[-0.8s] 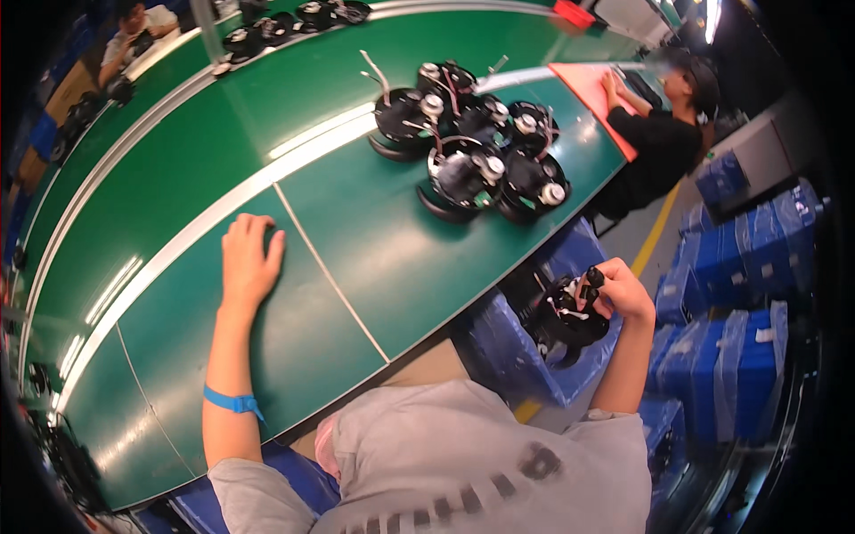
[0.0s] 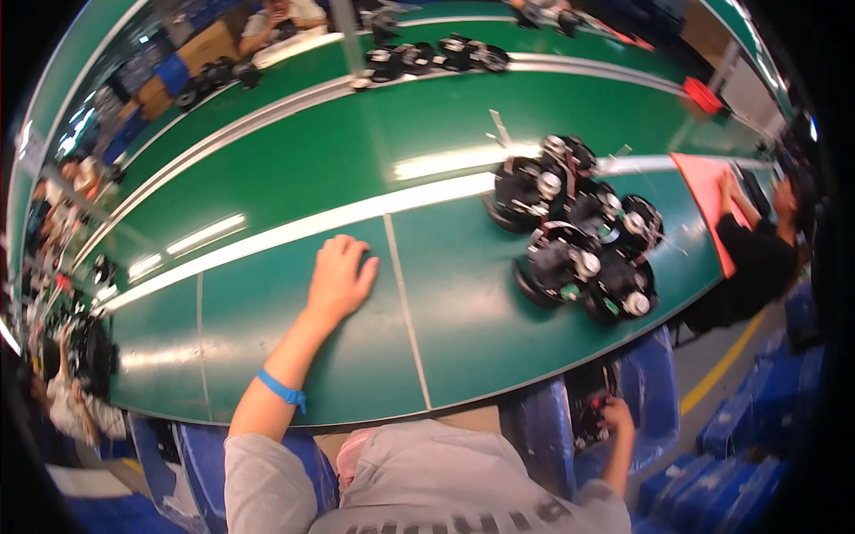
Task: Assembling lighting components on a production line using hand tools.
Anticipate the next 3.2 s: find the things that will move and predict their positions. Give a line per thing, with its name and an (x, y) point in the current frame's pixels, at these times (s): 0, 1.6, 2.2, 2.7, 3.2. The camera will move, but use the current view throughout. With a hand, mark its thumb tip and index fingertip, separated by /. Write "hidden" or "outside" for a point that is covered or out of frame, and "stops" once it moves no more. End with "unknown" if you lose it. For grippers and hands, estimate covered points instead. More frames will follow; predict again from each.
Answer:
black round lamp assembly with wires: (557, 264) (557, 264) (567, 270) (597, 370) (601, 390)
left hand: (374, 262)/(365, 250) (346, 236)/(345, 218) (344, 244)/(332, 210) (329, 247)/(329, 221) (327, 249)/(331, 233)
right hand: (605, 410)/(603, 406) (347, 239)/(334, 232) (595, 273)/(603, 241) (625, 380)/(629, 358) (617, 395)/(620, 384)

